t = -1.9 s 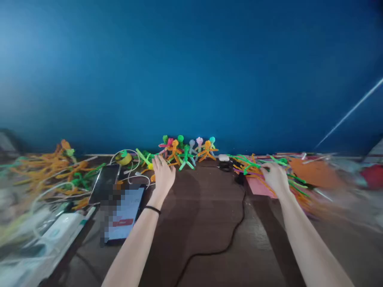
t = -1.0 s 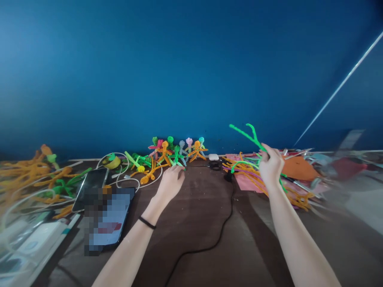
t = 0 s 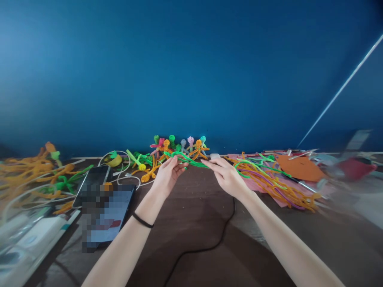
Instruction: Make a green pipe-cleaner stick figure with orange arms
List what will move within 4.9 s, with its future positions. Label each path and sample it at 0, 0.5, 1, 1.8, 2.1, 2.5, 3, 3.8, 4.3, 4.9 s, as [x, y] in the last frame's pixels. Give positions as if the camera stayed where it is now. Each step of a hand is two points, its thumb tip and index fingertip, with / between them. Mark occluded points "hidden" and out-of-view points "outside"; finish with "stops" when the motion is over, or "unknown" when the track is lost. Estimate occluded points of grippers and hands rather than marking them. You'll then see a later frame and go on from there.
green pipe-cleaner pair: [200, 165] [199, 171] [198, 170] [199, 177] [199, 180] [196, 181] [188, 173] [188, 168] [185, 170] [188, 169]
left hand: [178, 156]/[181, 157] [178, 156]/[183, 152] [175, 154]/[178, 150] [167, 150]/[168, 154] [163, 149]/[165, 153] [157, 150]/[160, 154] [147, 149]/[149, 153] [151, 155]/[153, 153] [146, 152]/[146, 148] [179, 164]/[183, 163]
right hand: [216, 168]/[201, 161] [212, 174]/[196, 165] [214, 175]/[196, 166] [206, 185]/[194, 181] [207, 190]/[198, 192] [207, 195]/[202, 198] [215, 185]/[211, 195] [218, 177]/[215, 185] [217, 183]/[211, 191] [220, 179]/[214, 186]

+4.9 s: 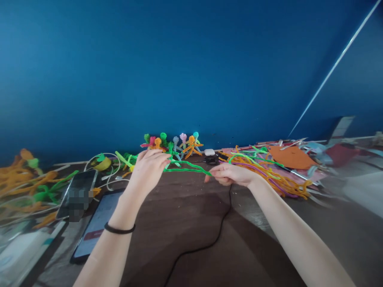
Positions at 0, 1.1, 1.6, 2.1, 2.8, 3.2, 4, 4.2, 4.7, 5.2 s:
green pipe-cleaner pair: [178, 167] [179, 172] [169, 160] [174, 177] [175, 185] [176, 184] [177, 187] [176, 186] [174, 186] [178, 188]
left hand: [168, 162]/[172, 161] [180, 175]/[177, 182] [164, 156]/[162, 163] [165, 155]/[167, 160] [173, 156]/[172, 164] [172, 157]/[174, 165] [175, 158]/[181, 165] [173, 156]/[177, 164] [168, 158]/[170, 164] [187, 165]/[187, 167]
right hand: [212, 174]/[207, 182] [215, 171]/[211, 180] [196, 178]/[187, 175] [181, 190]/[179, 195] [177, 195]/[177, 202] [175, 191]/[178, 202] [173, 203]/[177, 210] [172, 207]/[175, 208] [173, 212]/[176, 204] [187, 195]/[182, 189]

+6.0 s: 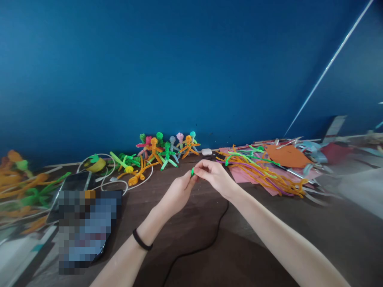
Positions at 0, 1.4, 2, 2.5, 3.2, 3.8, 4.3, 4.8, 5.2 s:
green pipe-cleaner pair: [191, 174] [193, 175] [188, 192] [196, 176] [189, 184] [182, 191] [186, 187] [189, 186] [190, 188]
left hand: [196, 176]/[199, 181] [198, 176]/[192, 189] [196, 172]/[197, 182] [195, 179]/[198, 182] [198, 178]/[197, 188] [192, 172]/[190, 175] [193, 171]/[190, 175] [194, 173]/[192, 176] [196, 175]/[193, 174]
right hand: [193, 170]/[195, 174] [197, 171]/[193, 174] [197, 167]/[194, 174] [197, 169]/[204, 183] [196, 170]/[201, 185] [195, 172]/[195, 170] [199, 169]/[197, 172] [200, 170]/[198, 170] [198, 171]/[193, 171]

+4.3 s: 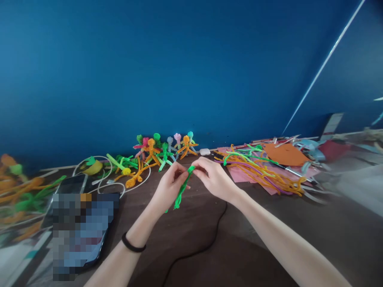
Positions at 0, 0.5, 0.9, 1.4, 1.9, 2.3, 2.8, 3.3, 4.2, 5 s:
right hand: [195, 170]/[193, 173] [196, 171]/[194, 171] [194, 172]/[189, 172] [194, 172]/[188, 167] [194, 172]/[187, 170] [193, 173]/[186, 171] [190, 174]/[187, 170] [191, 182]/[194, 174] [189, 171]/[191, 172] [190, 170]/[191, 172]

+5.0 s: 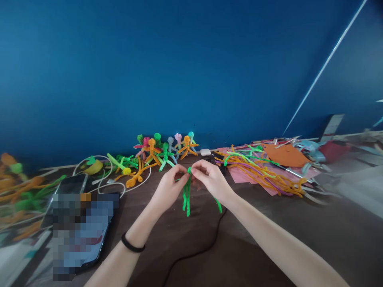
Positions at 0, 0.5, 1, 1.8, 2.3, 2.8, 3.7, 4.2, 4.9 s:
green pipe-cleaner pair: [188, 191] [185, 189] [186, 193] [189, 193] [187, 193] [186, 191] [188, 175] [189, 170] [185, 192]
left hand: [189, 175]/[189, 177] [188, 175]/[187, 178] [191, 174]/[189, 180] [193, 179]/[192, 181] [189, 183]/[191, 181] [193, 181]/[193, 181] [184, 177]/[185, 183] [188, 173]/[189, 181] [194, 175]/[196, 187]
right hand: [191, 170]/[192, 172] [192, 173]/[193, 172] [196, 172]/[196, 171] [194, 174]/[191, 175] [193, 175]/[189, 174] [193, 177]/[188, 174] [193, 175]/[194, 183] [193, 168]/[191, 171] [192, 175]/[190, 173]

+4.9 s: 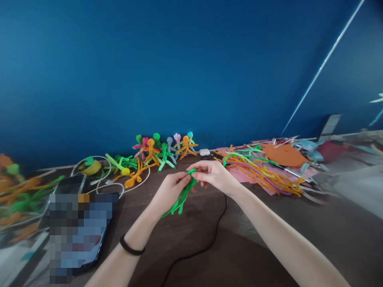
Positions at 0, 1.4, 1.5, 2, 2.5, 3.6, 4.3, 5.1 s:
green pipe-cleaner pair: [184, 192] [195, 176] [194, 176] [193, 175] [184, 189] [183, 193] [179, 191] [183, 189]
single green pipe cleaner: [239, 155] [239, 155] [239, 155] [239, 155] [239, 155] [239, 155] [242, 160] [240, 175]
left hand: [194, 176]/[195, 187] [192, 182]/[191, 189] [191, 182]/[190, 189] [193, 179]/[194, 187] [193, 174]/[193, 184] [190, 175]/[189, 184] [186, 172]/[184, 179] [190, 174]/[192, 180]
right hand: [191, 175]/[190, 173] [196, 164]/[209, 174] [196, 165]/[206, 178] [192, 169]/[203, 182] [192, 173]/[189, 173] [202, 168]/[195, 162] [214, 158]/[210, 159] [192, 178]/[187, 169]

